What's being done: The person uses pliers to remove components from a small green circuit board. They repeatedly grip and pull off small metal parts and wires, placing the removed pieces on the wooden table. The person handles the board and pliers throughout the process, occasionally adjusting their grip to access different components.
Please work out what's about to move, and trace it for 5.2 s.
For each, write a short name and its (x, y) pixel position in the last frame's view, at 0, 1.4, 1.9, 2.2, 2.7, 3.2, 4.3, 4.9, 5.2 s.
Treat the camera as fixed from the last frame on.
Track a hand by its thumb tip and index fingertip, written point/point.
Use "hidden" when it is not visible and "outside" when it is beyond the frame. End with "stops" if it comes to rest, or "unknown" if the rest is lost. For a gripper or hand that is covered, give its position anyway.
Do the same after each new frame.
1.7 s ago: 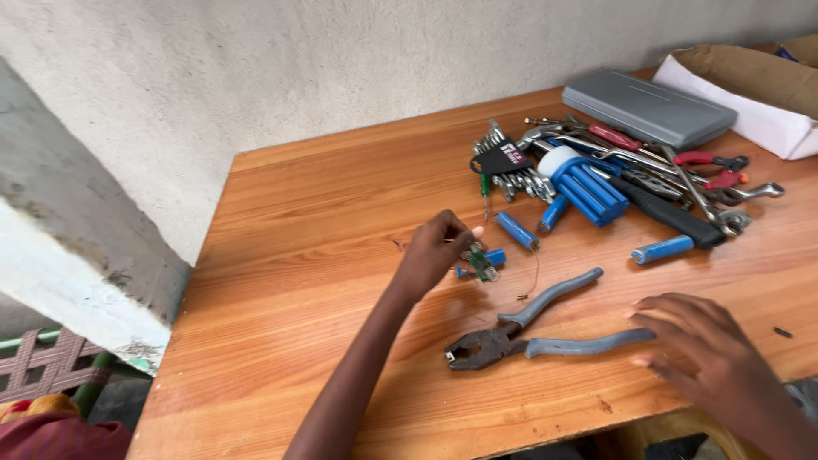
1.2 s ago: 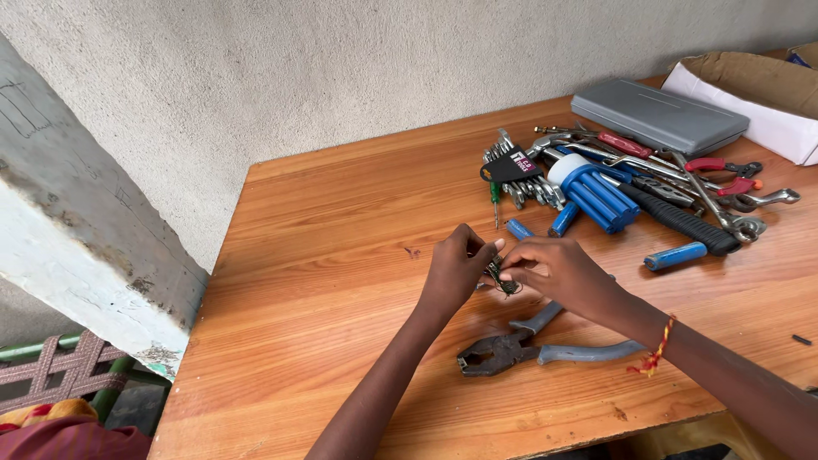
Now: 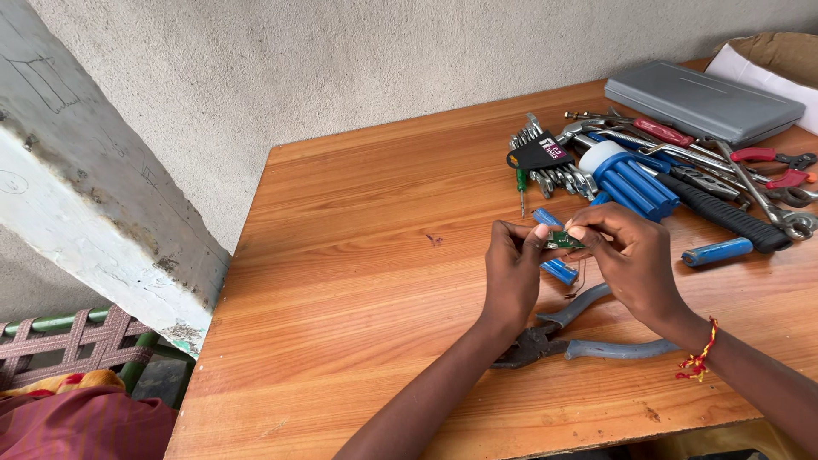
grey-handled pliers: (556, 339) (556, 339) (556, 339) (562, 339) (581, 340) (597, 285) (601, 284) (640, 289) (655, 294)
small green circuit board: (562, 239) (537, 242) (537, 243) (518, 236) (510, 235) (519, 234) (533, 246) (545, 246) (575, 249)
blue cylindrical battery: (559, 270) (559, 270) (559, 270) (550, 259) (533, 259) (545, 267) stops
left hand: (540, 226)/(534, 236) (526, 227)/(510, 236) (530, 230)/(507, 231) (510, 218)/(490, 227) (504, 216)/(483, 223) (512, 219)/(492, 221) (524, 254)/(513, 247) (541, 259)/(528, 248) (563, 259)/(555, 250)
right hand: (573, 230)/(571, 225) (551, 254)/(544, 230) (593, 319)/(587, 256) (633, 382)/(607, 307) (647, 348)/(663, 343) (670, 295)/(688, 298) (671, 299)/(674, 285) (704, 311)/(716, 292) (721, 323)/(729, 302)

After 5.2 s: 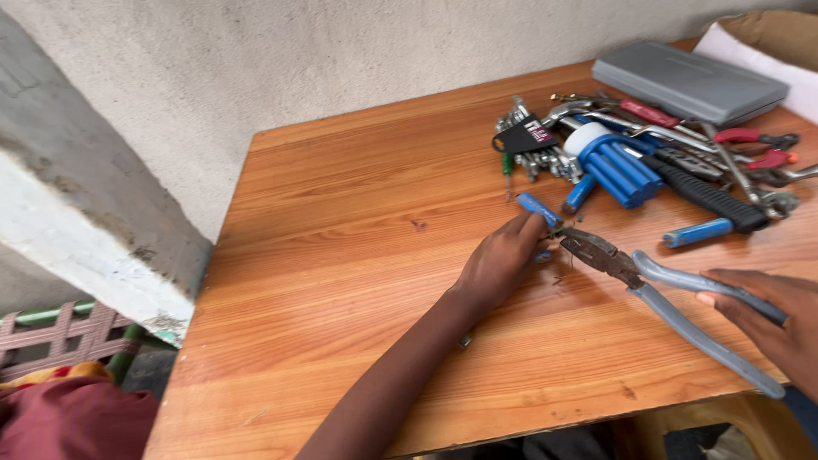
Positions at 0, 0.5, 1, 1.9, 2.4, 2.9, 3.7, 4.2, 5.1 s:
grey-handled pliers: (636, 275) (650, 285) (646, 285) (647, 286) (643, 286) (657, 276) (652, 282) (608, 293) (642, 365)
small green circuit board: (557, 231) (575, 237) (579, 240) (582, 239) (580, 239) (575, 237) (576, 234) (572, 210) (561, 192)
blue cylindrical battery: (542, 252) hidden hidden hidden hidden hidden hidden (526, 266) (553, 282)
left hand: (546, 242)/(537, 233) (570, 248)/(558, 234) (576, 250)/(553, 239) (577, 248)/(553, 243) (577, 246)/(554, 244) (577, 244)/(551, 241) (571, 241)/(559, 225) (556, 201)/(559, 195) (536, 189)/(547, 182)
right hand: (701, 301)/(709, 281) (717, 328)/(726, 302) (712, 320)/(730, 304) (704, 329)/(723, 296) (712, 324)/(686, 260) (656, 303)/(680, 269) (642, 302)/(675, 283) (602, 313)/(592, 304) (678, 393)/(621, 362)

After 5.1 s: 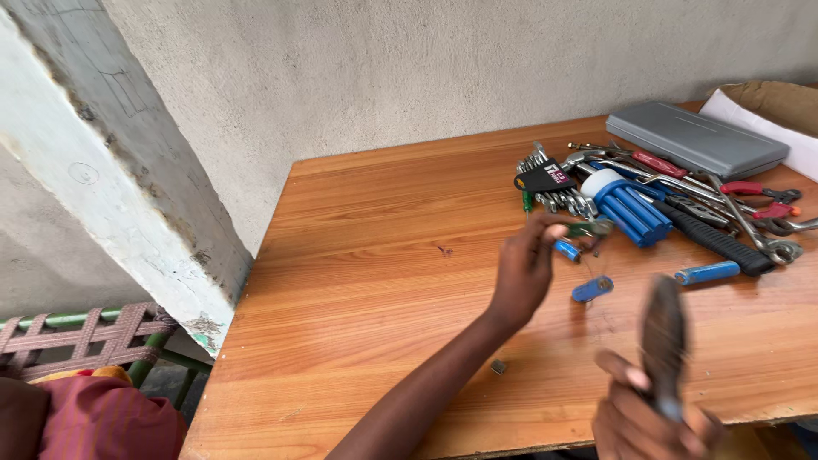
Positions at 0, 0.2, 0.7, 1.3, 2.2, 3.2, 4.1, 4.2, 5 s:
grey-handled pliers: (665, 390) (712, 429) (676, 338) (629, 353) (662, 322) (647, 322) (646, 317) (645, 319) (634, 308)
small green circuit board: (587, 229) (571, 211) (587, 224) (562, 231) (564, 241) (578, 259) (579, 258) (577, 259) hidden
blue cylindrical battery: (592, 289) (574, 272) (576, 275) (571, 283) (569, 285) (572, 290) (565, 297) stops
left hand: (565, 225)/(574, 220) (547, 218)/(555, 210) (565, 234)/(571, 219) (542, 223)/(551, 226) (548, 232)/(545, 234) (570, 251)/(558, 248) (572, 264)/(560, 259) (569, 262)/(558, 259) (554, 265)/(554, 256)
right hand: (700, 419)/(644, 389) (715, 446)/(670, 411) (646, 347)/(665, 301) (656, 376)/(603, 312) (642, 335)/(656, 310) (623, 327)/(643, 312) (626, 325)/(637, 320) (627, 330)/(639, 323) (621, 321)/(642, 321)

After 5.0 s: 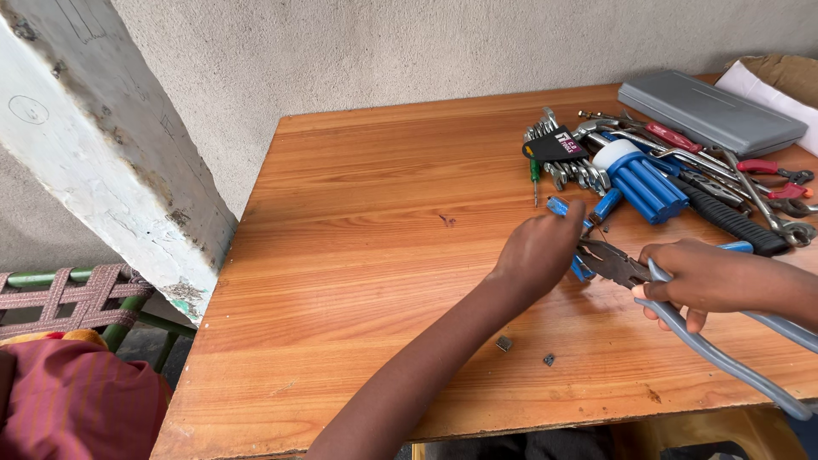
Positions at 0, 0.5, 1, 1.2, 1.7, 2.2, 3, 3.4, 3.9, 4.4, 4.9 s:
grey-handled pliers: (647, 280) (638, 282) (639, 281) (640, 282) (635, 287) (636, 272) (713, 200) (710, 199) (711, 198) (708, 202) (696, 214)
small green circuit board: hidden hidden hidden hidden (574, 239) (587, 198) (733, 95) (737, 97) (763, 95) (805, 98) (806, 145)
blue cylindrical battery: (580, 267) (580, 267) (580, 267) (580, 267) (580, 267) (574, 241) (660, 208) (633, 208) (671, 202) hidden hidden
left hand: (566, 233)/(567, 224) (561, 233)/(566, 220) (566, 233)/(570, 224) (566, 232)/(571, 223) (564, 231)/(566, 219) (591, 203)/(578, 185) (737, 359)/(712, 336) (703, 384)/(741, 373) (715, 344)/(649, 240) (667, 319)/(637, 229) (643, 302)/(617, 241)
right hand: (632, 293)/(653, 293) (628, 294)/(647, 289) (620, 315)/(637, 281) (627, 314)/(639, 286) (610, 307)/(613, 290) (606, 281)/(601, 262) (697, 192)/(688, 183) (695, 192)/(686, 182) (686, 195)/(686, 186) (696, 197)/(675, 170) (688, 192)/(671, 222)

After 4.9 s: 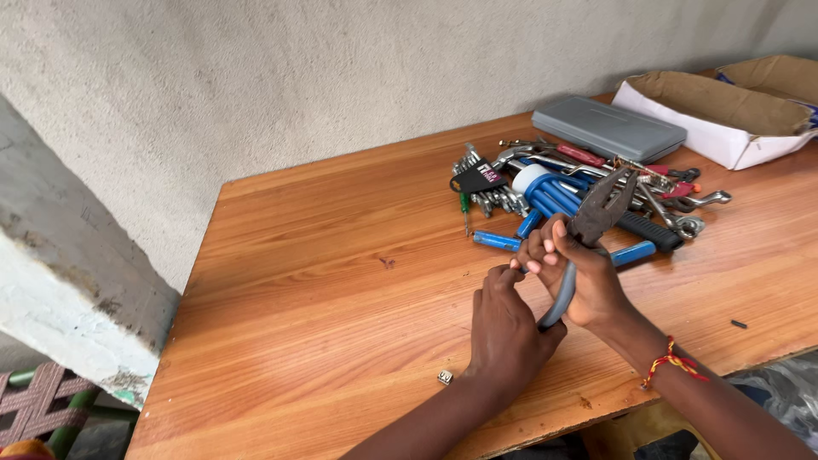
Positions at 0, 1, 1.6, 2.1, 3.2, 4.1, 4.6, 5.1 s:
grey-handled pliers: (578, 238) (578, 236) (558, 245) (576, 260) (531, 246) (516, 292) (487, 289) (487, 289)
small green circuit board: (643, 171) (671, 171) (634, 181) (655, 194) (658, 206) (640, 209) (513, 231) (466, 268)
blue cylindrical battery: hidden hidden (539, 259) (582, 285) (587, 270) (591, 277) (521, 301) (466, 340)
left hand: (557, 321)/(520, 270) (529, 306)/(505, 248) (516, 312)/(499, 269) (530, 324)/(509, 274) (506, 310)/(483, 267) (463, 342)/(473, 279) (465, 258)/(462, 240) (442, 269)/(443, 266)
right hand: (563, 221)/(559, 248) (584, 212)/(555, 221) (688, 213)/(671, 183) (701, 193)/(634, 191) (700, 209)/(650, 176) (677, 209)/(626, 185) (547, 217)/(504, 219) (480, 239)/(462, 247)

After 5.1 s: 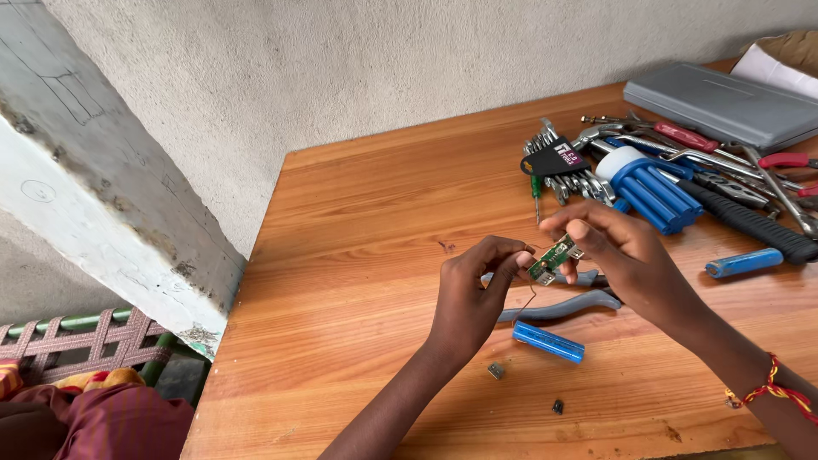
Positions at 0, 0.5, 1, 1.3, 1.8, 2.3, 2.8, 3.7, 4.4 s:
small green circuit board: (555, 259) (558, 263) (530, 242) (524, 243) (523, 250) (522, 254) (520, 259) (524, 262) (550, 262)
left hand: (526, 258)/(526, 254) (535, 278)/(544, 265) (518, 268)/(521, 254) (519, 267)/(525, 253) (525, 271)/(525, 260) (531, 279)/(525, 263) (532, 282)/(528, 264) (535, 282)/(527, 266) (537, 283)/(537, 264)
right hand: (576, 227)/(549, 234) (576, 229)/(561, 232) (563, 243)/(569, 217) (544, 268)/(541, 250) (539, 269)/(541, 256) (543, 273)/(543, 261) (541, 276)/(544, 266) (548, 279)/(549, 270) (559, 282)/(592, 264)

